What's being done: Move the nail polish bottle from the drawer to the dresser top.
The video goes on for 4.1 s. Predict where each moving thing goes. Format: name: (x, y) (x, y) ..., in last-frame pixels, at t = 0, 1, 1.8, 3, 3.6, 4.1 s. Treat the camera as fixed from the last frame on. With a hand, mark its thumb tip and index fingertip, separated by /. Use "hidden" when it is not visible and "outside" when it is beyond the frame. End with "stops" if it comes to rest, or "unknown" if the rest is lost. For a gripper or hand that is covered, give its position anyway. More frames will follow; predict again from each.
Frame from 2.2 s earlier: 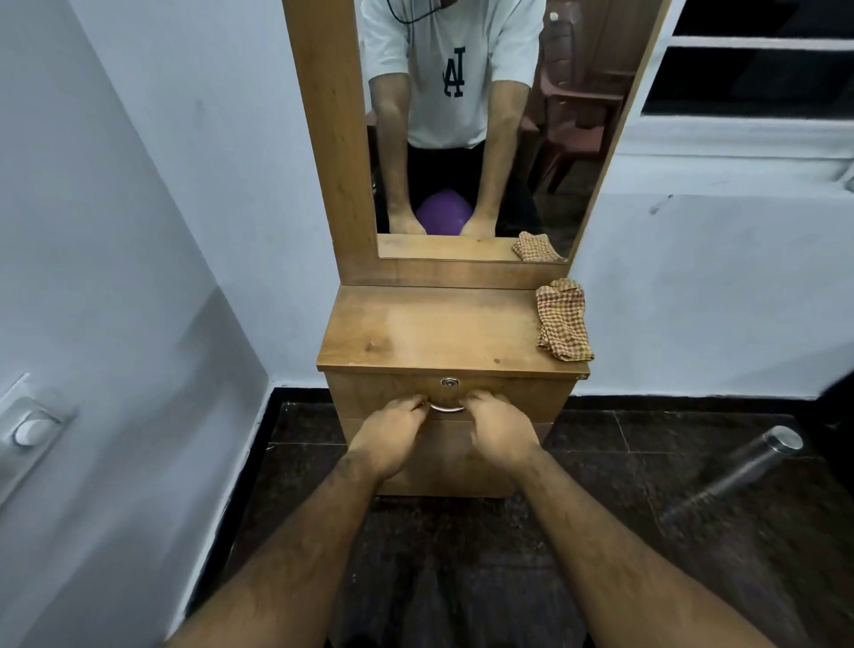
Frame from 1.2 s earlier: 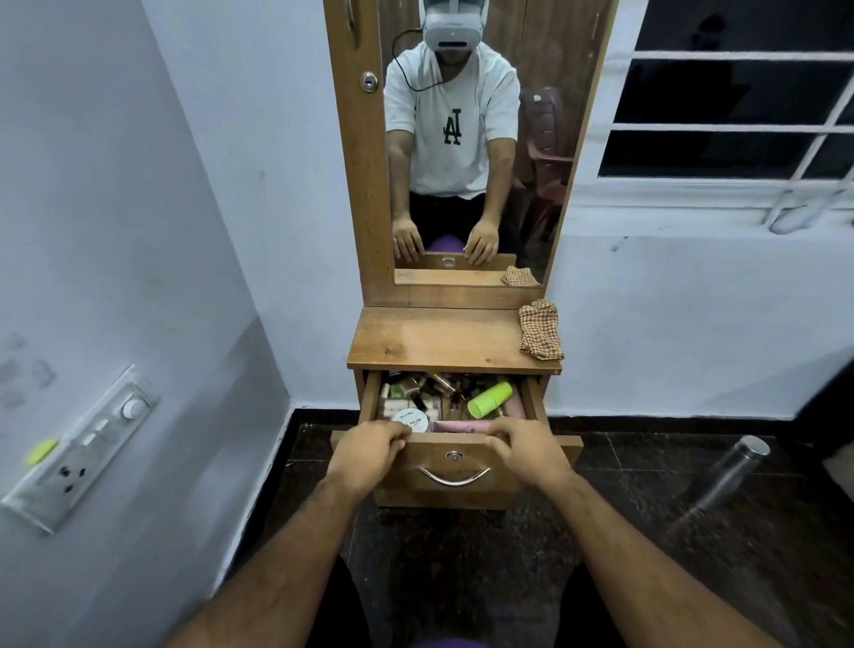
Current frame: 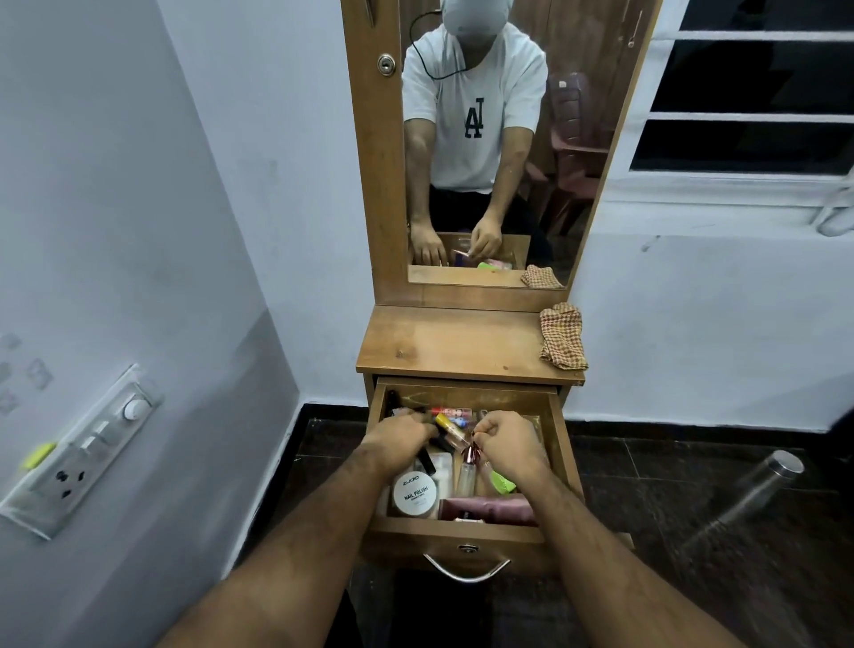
beige nail polish bottle: hidden (381, 408) (365, 407) (383, 417) (392, 313) (389, 302)
yellow nail polish bottle: hidden (420, 430) (430, 421) (436, 443) (444, 316) (414, 302)
left hand: (420, 440)/(437, 428) (386, 416)/(387, 404) (371, 412)/(371, 399) (380, 425)/(378, 406) (389, 320)/(391, 307) (383, 307)/(382, 299)
right hand: (480, 436)/(475, 440) (437, 434)/(433, 434) (432, 438)/(439, 420) (436, 461)/(441, 424) (442, 328)/(448, 308) (416, 312)/(417, 301)

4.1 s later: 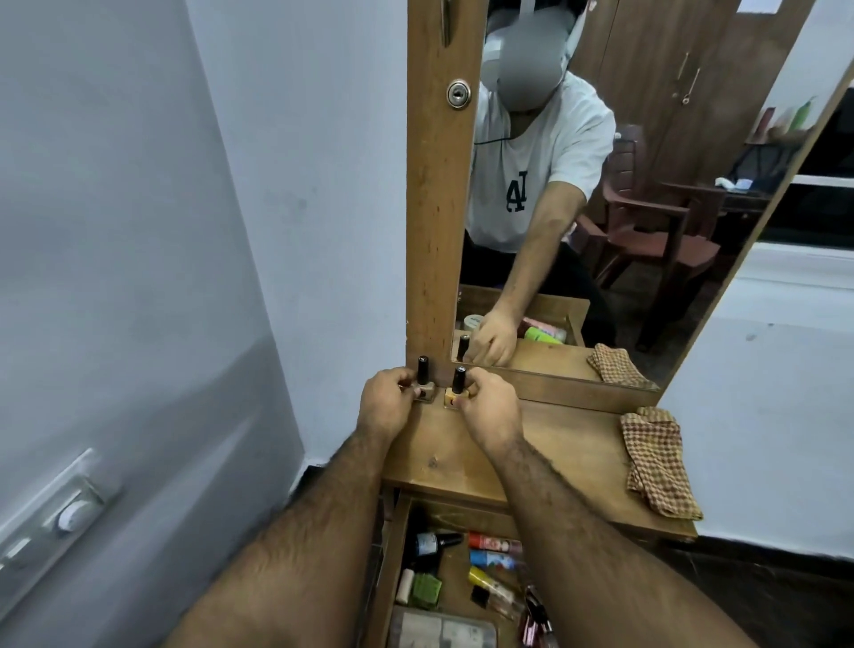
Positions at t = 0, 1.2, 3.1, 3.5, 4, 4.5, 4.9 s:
yellow nail polish bottle: (456, 389) (446, 375) stops
black nail polish bottle with white label: (434, 542) (434, 542) (382, 541) (413, 457) (415, 390) stops
green nail polish bottle: (426, 588) (426, 588) (426, 578) (477, 472) (464, 397) (445, 388) (444, 388)
left hand: (416, 386)/(414, 374) (431, 525)/(437, 510) (390, 547)/(392, 533) (423, 468)/(416, 447) (420, 395)/(411, 378) stops
right hand: (457, 398)/(458, 383) (484, 537)/(489, 544) (433, 586)/(439, 583) (472, 486)/(479, 470) (463, 408)/(466, 394) (447, 399)/(452, 386) (446, 397)/(452, 382)

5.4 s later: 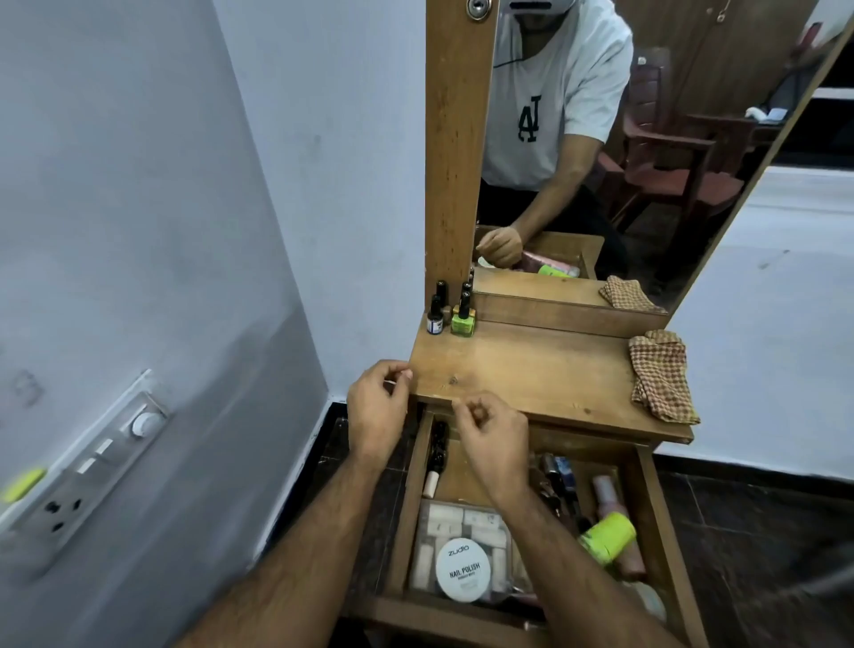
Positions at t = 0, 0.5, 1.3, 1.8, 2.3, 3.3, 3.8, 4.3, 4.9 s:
dark nail polish bottle with black cap: (439, 436) (439, 436) (442, 438) hidden hidden (431, 348) (432, 326) (436, 327) (438, 332)
dark nail polish bottle with white cap: (432, 476) (432, 476) (478, 474) (495, 494) (504, 513) (489, 354) (463, 326) stops
left hand: (406, 371)/(407, 367) (406, 431)/(415, 423) (433, 429)/(445, 419) (430, 440)/(438, 434) (462, 491)/(461, 475) (437, 360)/(433, 330) (428, 333)/(426, 311) (437, 335)/(430, 313) (472, 414)/(469, 410)
right hand: (456, 401)/(457, 413) (436, 471)/(433, 467) (470, 474)/(477, 483) (501, 500)/(496, 496) (504, 528)/(504, 522) (480, 369)/(485, 351) (461, 340)/(466, 328) (458, 337)/(465, 325) (537, 419)/(542, 416)

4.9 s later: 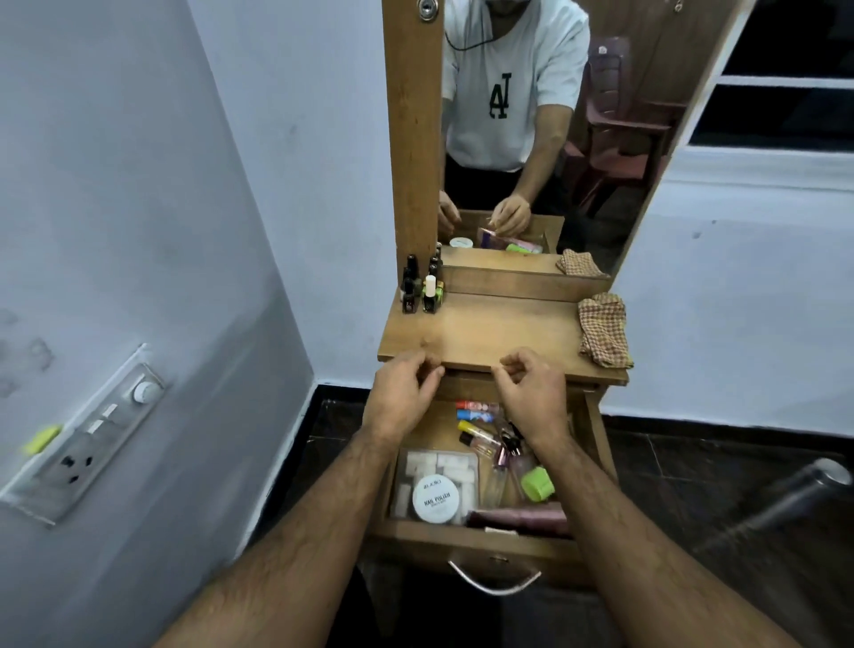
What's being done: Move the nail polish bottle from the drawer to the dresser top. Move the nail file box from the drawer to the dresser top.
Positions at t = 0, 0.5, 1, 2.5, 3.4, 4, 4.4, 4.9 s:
clear plastic nail file box: (436, 481) (436, 481) (436, 481) (462, 469) (473, 428) (418, 342) stops
round white compact: (435, 498) (435, 498) (435, 498) (429, 456) (458, 500) stops
left hand: (439, 366)/(437, 364) (445, 462)/(446, 454) (423, 468)/(433, 460) (440, 462)/(432, 446) (424, 413)/(428, 422) (375, 338)/(379, 350) (377, 335)/(381, 343) (364, 332)/(366, 330)
right hand: (496, 368)/(499, 366) (549, 458)/(545, 457) (544, 480)/(540, 467) (480, 473)/(489, 466) (511, 403)/(506, 402) (462, 335)/(464, 334) (447, 335)/(442, 329) (462, 336)/(453, 324)

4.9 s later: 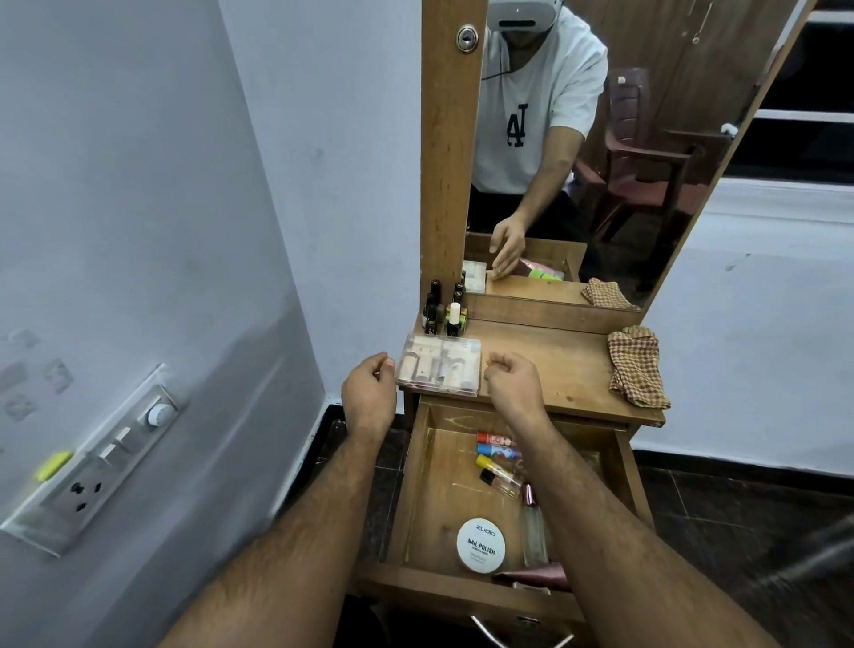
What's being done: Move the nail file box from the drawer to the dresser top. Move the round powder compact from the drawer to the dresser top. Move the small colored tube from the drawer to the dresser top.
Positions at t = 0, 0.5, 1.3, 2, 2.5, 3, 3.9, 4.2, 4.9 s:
round white compact: (480, 545) (480, 545) (482, 540) (485, 494) (460, 368) (440, 350) stops
small tube with yellow cap: (495, 469) (495, 469) (495, 469) (495, 469) (495, 469) (495, 469) (495, 469) (495, 469) (499, 486)
left hand: (386, 360)/(388, 358) (470, 501)/(465, 501) (468, 530)/(460, 517) (466, 487)/(460, 481) (437, 373)/(435, 368) (421, 363)/(420, 356) (480, 475)/(484, 467) (476, 453)/(482, 448) (486, 474)/(491, 460)
right hand: (490, 369)/(480, 357) (510, 511)/(507, 522) (500, 539)/(492, 535) (503, 497)/(502, 491) (481, 377)/(481, 373) (468, 360)/(463, 356) (566, 468)/(558, 467) (520, 454)/(508, 439) (508, 466)/(515, 440)

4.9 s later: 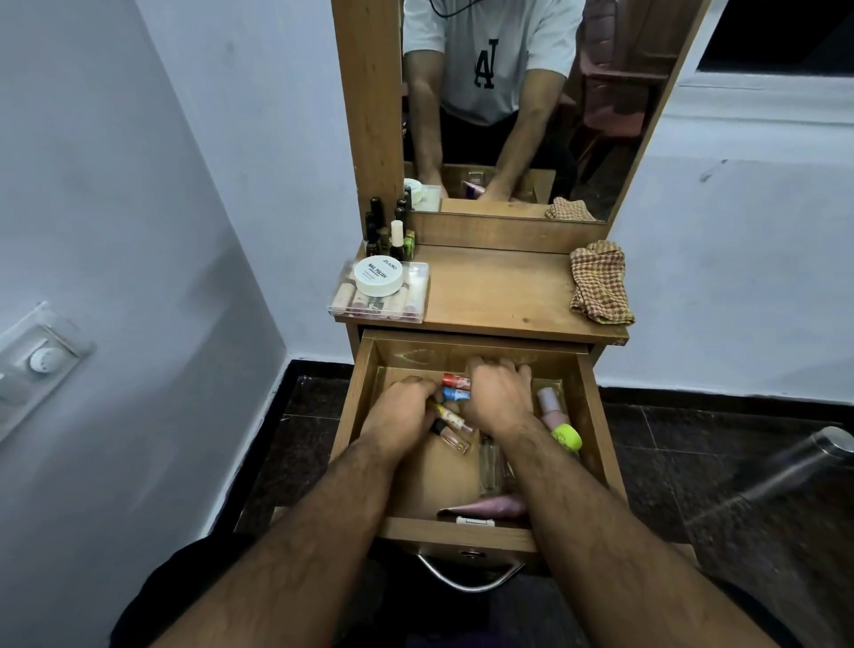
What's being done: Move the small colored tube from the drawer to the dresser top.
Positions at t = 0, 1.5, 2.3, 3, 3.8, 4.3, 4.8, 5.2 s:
small tube with yellow cap: (452, 418) (462, 357) (472, 281) (480, 288) (467, 263) (459, 248) stops
small tube with blue cap: (456, 394) (478, 354) (488, 280) (514, 266) (508, 265) (490, 258) (467, 252) (463, 261)
small tube with red cap: (458, 382) (492, 348) (503, 282) (528, 267) (525, 261) (524, 257) (521, 254) (477, 264)
left hand: (437, 406)/(444, 392) (457, 347)/(447, 327) (441, 283)/(442, 269) (479, 281)/(459, 278) (468, 238)/(446, 242) (496, 250)/(484, 267) (470, 249)/(449, 250) (435, 230)/(434, 237)
right hand: (463, 398)/(471, 371) (471, 364)/(469, 358) (472, 287)/(479, 286) (509, 268)/(506, 285) (503, 259)/(504, 278) (506, 257)/(503, 271) (505, 253)/(524, 255) (469, 252)/(483, 262)

